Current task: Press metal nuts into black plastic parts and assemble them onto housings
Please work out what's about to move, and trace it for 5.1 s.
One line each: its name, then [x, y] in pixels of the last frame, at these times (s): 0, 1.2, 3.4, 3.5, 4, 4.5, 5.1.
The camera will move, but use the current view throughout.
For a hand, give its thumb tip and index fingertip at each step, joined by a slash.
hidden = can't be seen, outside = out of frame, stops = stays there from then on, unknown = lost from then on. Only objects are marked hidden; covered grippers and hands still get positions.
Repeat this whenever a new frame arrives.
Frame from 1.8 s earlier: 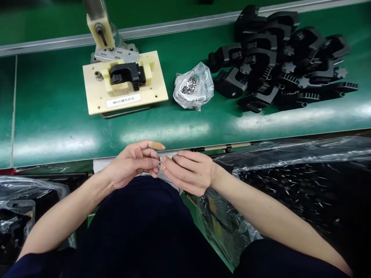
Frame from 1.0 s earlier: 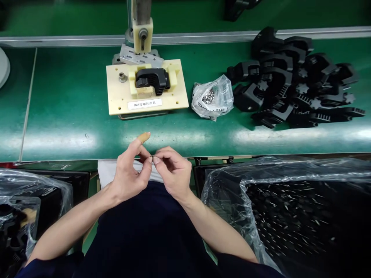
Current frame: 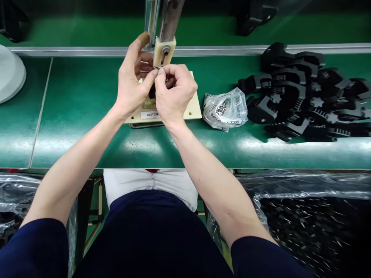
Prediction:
black curved plastic clamp part: [152, 91] [152, 91] [152, 91] [152, 91] [179, 93] [157, 171] [179, 148]
left hand: [164, 67]/[149, 32] [168, 62]/[154, 17] [106, 153]/[105, 142] [106, 153]/[106, 142] [111, 158]/[111, 146] [158, 187]/[163, 172] [60, 62]/[53, 43]
right hand: [161, 66]/[155, 73] [159, 61]/[157, 73] [222, 36]/[222, 15] [205, 53]/[206, 30] [174, 116]/[162, 87] [174, 167]/[154, 155] [170, 152]/[182, 133]

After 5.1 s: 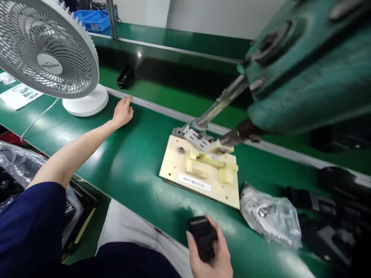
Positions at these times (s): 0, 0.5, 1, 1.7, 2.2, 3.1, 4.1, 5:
black curved plastic clamp part: [202, 236] [205, 239] [207, 243] outside outside outside [128, 276] [138, 259]
black plastic housing: [125, 77] [126, 102] [129, 158] outside outside hidden outside [111, 270]

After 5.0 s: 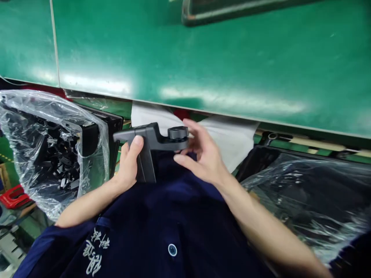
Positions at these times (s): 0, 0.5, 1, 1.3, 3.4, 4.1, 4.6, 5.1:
black plastic housing: [142, 151] [266, 104] hidden hidden hidden hidden hidden hidden
black star knob with screw: hidden hidden hidden hidden hidden [186, 184] [182, 182] [190, 164]

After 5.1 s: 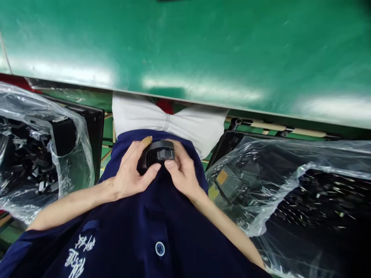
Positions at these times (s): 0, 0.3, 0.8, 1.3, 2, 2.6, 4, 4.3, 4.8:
black curved plastic clamp part: [153, 154] [237, 142] hidden hidden hidden hidden hidden hidden hidden
black star knob with screw: [166, 154] [254, 122] hidden hidden hidden hidden hidden hidden hidden
small metal nut: hidden hidden hidden hidden hidden hidden [225, 51] [219, 41] hidden
left hand: [156, 167]/[152, 141] [164, 176]/[165, 150] [162, 148]/[166, 117] [140, 85]/[134, 21] [136, 68]/[133, 36] [144, 63]/[147, 41] [227, 25]/[197, 11] [228, 15]/[190, 8] unknown
right hand: [162, 164]/[162, 146] [275, 124]/[214, 119] unknown

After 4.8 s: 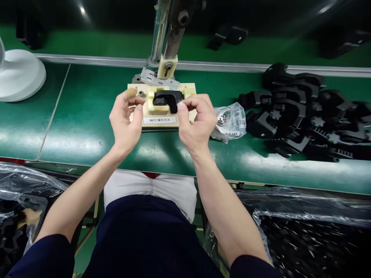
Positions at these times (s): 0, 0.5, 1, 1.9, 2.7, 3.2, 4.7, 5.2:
small metal nut: [180, 102] [162, 83] [164, 81] hidden hidden hidden hidden hidden
left hand: [144, 105]/[138, 93] [166, 82]/[157, 59] [172, 78]/[158, 49] [174, 79]/[154, 34] [165, 77]/[153, 31] [168, 76]/[158, 42] [154, 93]/[151, 53] [105, 126]/[98, 105]
right hand: [180, 104]/[178, 111] [166, 82]/[160, 87] [166, 78]/[162, 85] [167, 76]/[175, 87] [169, 73]/[170, 82] [168, 75]/[170, 84] unknown

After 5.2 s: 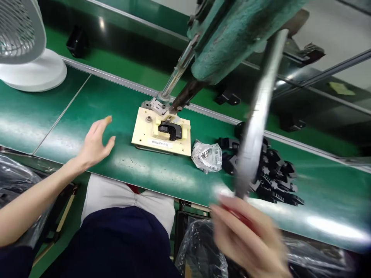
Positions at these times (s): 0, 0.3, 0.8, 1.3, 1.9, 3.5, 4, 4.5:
black curved plastic clamp part: [170, 130] [170, 130] [177, 126] [166, 184] [183, 195] [135, 203] [221, 207] [231, 211]
black star knob with screw: [163, 128] [163, 128] [167, 126] [168, 151] [171, 187] hidden hidden hidden
left hand: [115, 134]/[115, 116] [104, 150]/[106, 138] [107, 152]/[110, 147] [149, 192]/[147, 169] [149, 204]/[156, 174] unknown

